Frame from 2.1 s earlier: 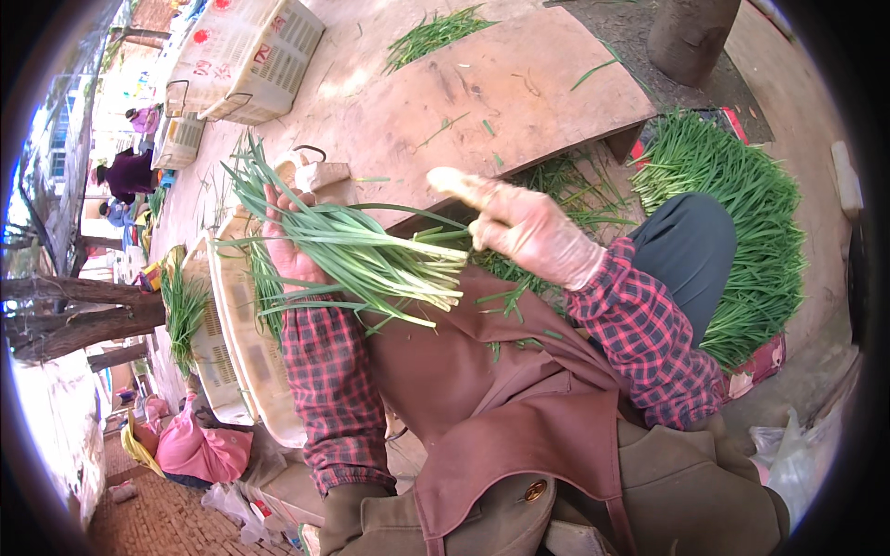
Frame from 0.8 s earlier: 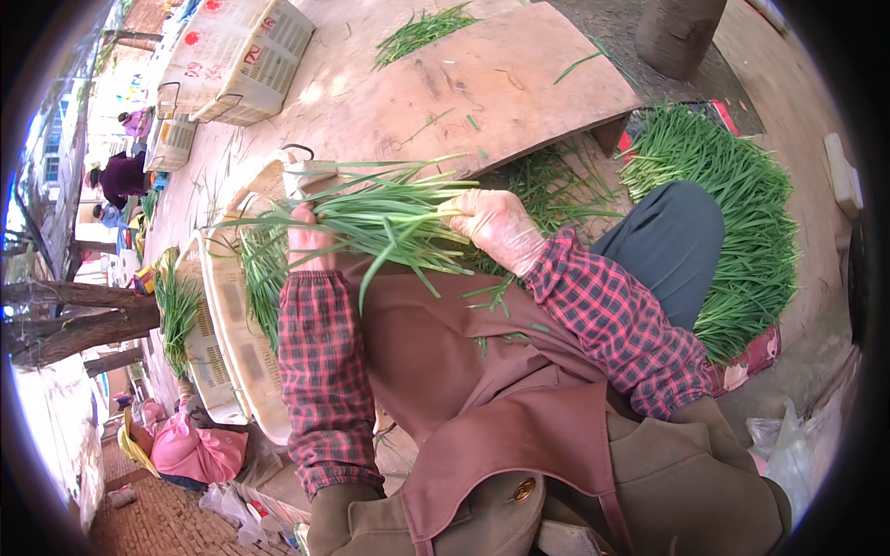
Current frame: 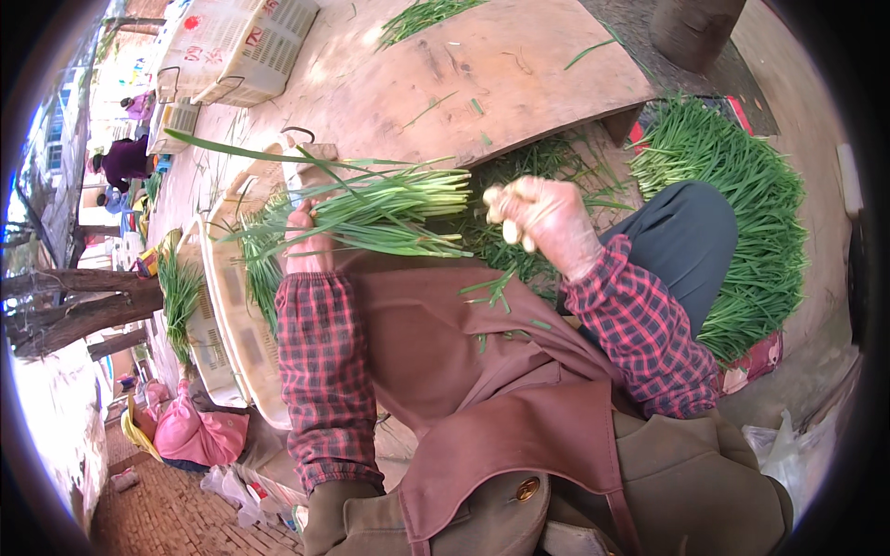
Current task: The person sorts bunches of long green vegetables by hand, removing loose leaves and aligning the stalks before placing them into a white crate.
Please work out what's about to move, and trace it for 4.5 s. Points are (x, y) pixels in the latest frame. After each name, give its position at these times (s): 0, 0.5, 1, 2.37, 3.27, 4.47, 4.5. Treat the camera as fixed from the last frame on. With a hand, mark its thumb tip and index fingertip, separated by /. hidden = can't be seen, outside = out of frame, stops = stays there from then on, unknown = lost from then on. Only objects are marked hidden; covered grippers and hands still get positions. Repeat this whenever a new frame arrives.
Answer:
left hand: (310, 208)/(306, 198) (315, 203)/(317, 203) (302, 203)/(309, 197) (299, 198)/(309, 193) (301, 191)/(313, 189) (312, 193)/(318, 193) (312, 192)/(318, 193)
right hand: (492, 199)/(496, 212) (420, 223)/(421, 224) (462, 228)/(464, 209) (458, 232)/(457, 243) (385, 204)/(392, 173) (362, 283)/(356, 278) (365, 294)/(357, 288)

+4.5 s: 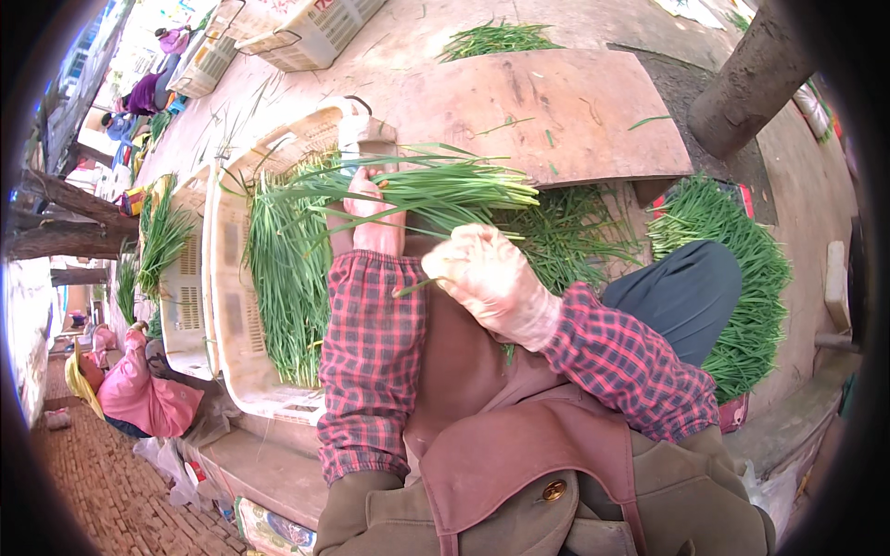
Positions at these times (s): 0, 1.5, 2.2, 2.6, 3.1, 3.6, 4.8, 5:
bunch of green garlic chives: (428, 189) (443, 198) (491, 212) (545, 198) (555, 194) (516, 207) (487, 246) (487, 253)
left hand: (360, 168)/(367, 171) (371, 156)/(379, 164) (481, 128)/(486, 144) (541, 97)/(519, 104) (523, 229)/(514, 220) (532, 284)/(533, 261) (502, 333)/(493, 317) (501, 343)/(491, 329)
right hand: (443, 280)/(441, 271) (686, 134)/(664, 115) (553, 198)/(513, 173) (564, 176)/(530, 187) (567, 173)/(530, 175) (532, 204)/(513, 198) (531, 253)/(525, 268) (573, 221)/(572, 239)

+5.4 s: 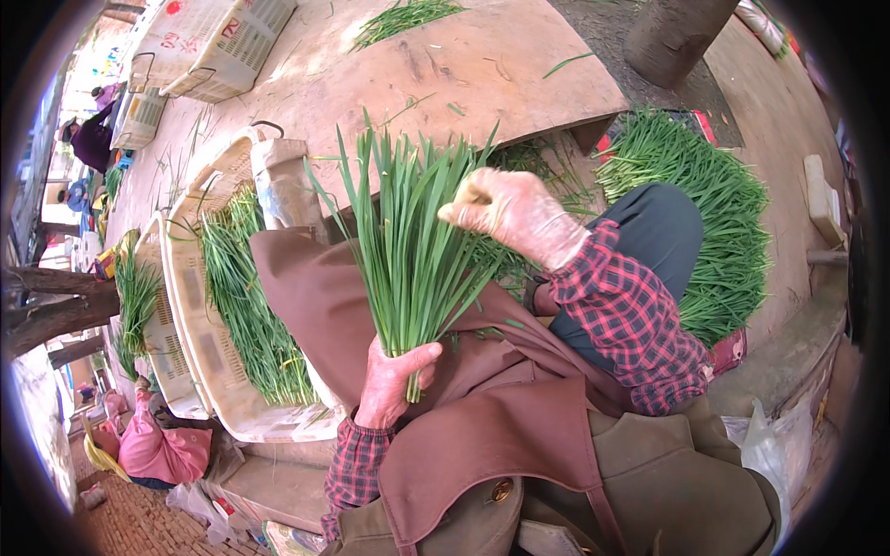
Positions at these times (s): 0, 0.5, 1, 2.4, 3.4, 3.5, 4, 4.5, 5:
bunch of green garlic chives: (409, 259) (411, 264) (408, 257) (431, 200) (380, 199) (380, 200) (384, 196) stops
left hand: (438, 349)/(425, 333) (437, 351)/(423, 335) (439, 343)/(421, 323) (447, 266)/(469, 257) (436, 237)/(441, 216) (441, 240)/(446, 217) (453, 250)/(445, 215) (449, 244)/(443, 213) (451, 240)/(438, 217)
right hand: (449, 213)/(470, 208) (473, 199)/(475, 212) (434, 238)/(437, 256) (437, 227)/(424, 227) (452, 269)/(462, 285) (457, 262)/(462, 281) (469, 227)/(468, 230) (473, 180)/(468, 178) (487, 209)/(484, 195)

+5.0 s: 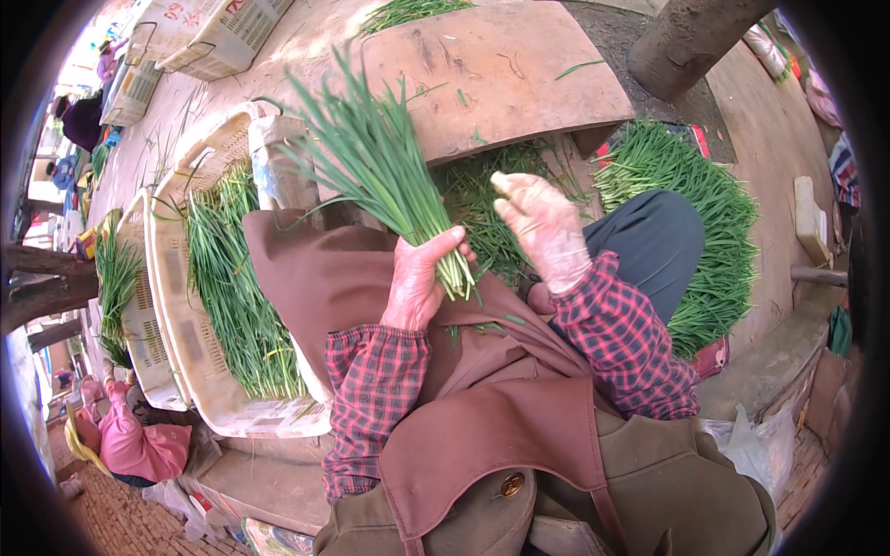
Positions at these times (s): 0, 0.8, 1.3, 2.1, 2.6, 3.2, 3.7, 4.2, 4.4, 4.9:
bunch of green garlic chives: (392, 178) (394, 166) (403, 170) (422, 165) (423, 224) (442, 326) (448, 332) (455, 349) (449, 345) (397, 295)
left hand: (458, 232)/(443, 208) (459, 232)/(448, 213) (471, 243)/(461, 227) (480, 257)/(467, 237) (448, 347)/(439, 323) (415, 425)/(410, 405) (410, 428)/(413, 403) (399, 433)/(409, 398) (395, 420)/(397, 383) (311, 373)/(316, 328)
right hand: (499, 202)/(497, 188) (436, 231)/(439, 225) (509, 190)/(509, 185) (442, 171)/(441, 178) (569, 92)/(560, 87) (434, 250)/(424, 206) (464, 211)/(467, 223) (428, 267)/(432, 254) (426, 220)/(435, 220) (505, 136)/(496, 142)

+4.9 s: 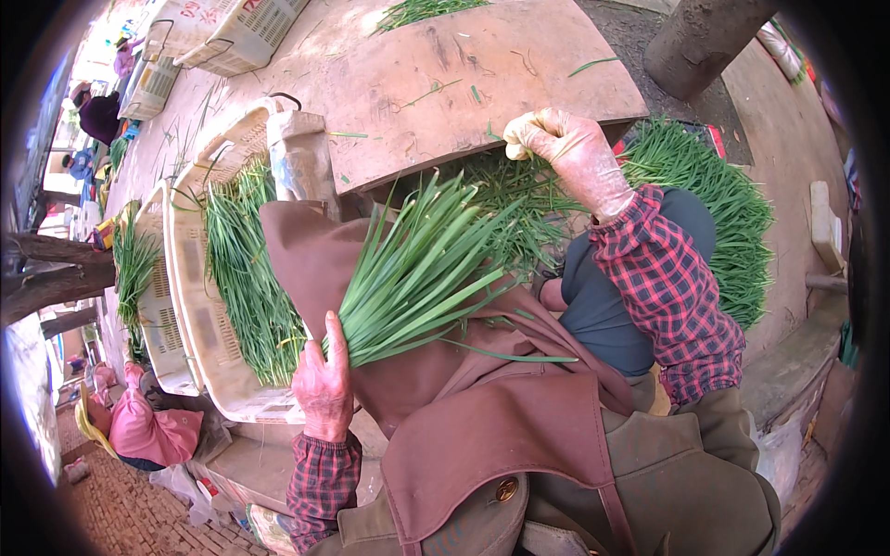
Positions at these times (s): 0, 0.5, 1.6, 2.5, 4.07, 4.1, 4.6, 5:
bunch of green garlic chives: (410, 285) (414, 296) (416, 322) (418, 315) (420, 312) (418, 313) (414, 323) (413, 315)
left hand: (323, 357)/(329, 313) (332, 361)/(334, 326) (344, 361)/(346, 327) (354, 358)/(357, 330) (353, 382)/(349, 351) stops
right hand: (516, 131)/(509, 137) (450, 181)/(445, 163) (367, 259)/(368, 254) (381, 253)/(362, 233) (387, 181)/(384, 167) (377, 185)/(375, 171) (361, 256)/(383, 245) (332, 194)/(354, 202)

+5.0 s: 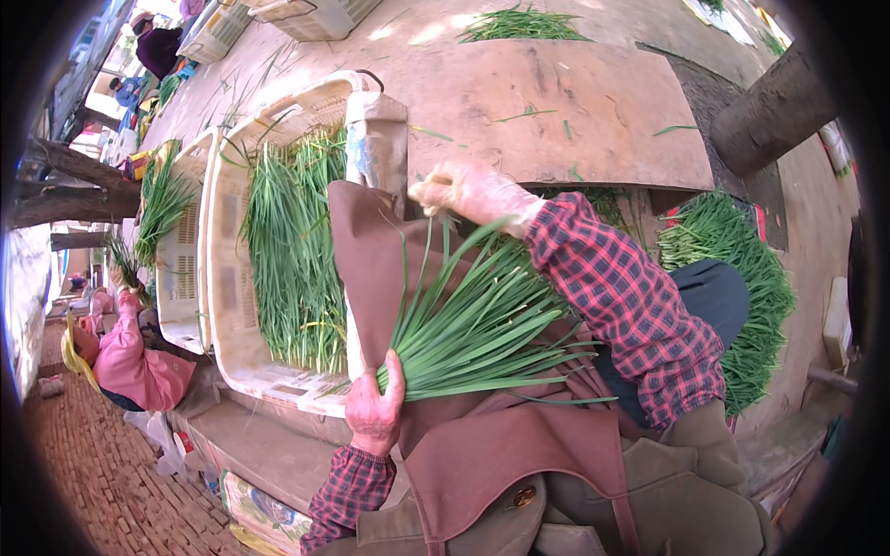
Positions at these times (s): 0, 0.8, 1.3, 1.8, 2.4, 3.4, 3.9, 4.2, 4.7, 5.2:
bunch of green garlic chives: (462, 331) (462, 329) (456, 332) (462, 326) (459, 323) (451, 332) (452, 330) (453, 329) (451, 326) (440, 333)
right hand: (416, 192)/(432, 205) (518, 235)/(522, 242) (501, 256)/(510, 282) (504, 225)/(527, 225) (546, 213)/(548, 215) (494, 289)/(499, 261) (541, 210)/(536, 219) (528, 262)/(536, 250) (536, 211)/(543, 224) (471, 319)/(498, 304)

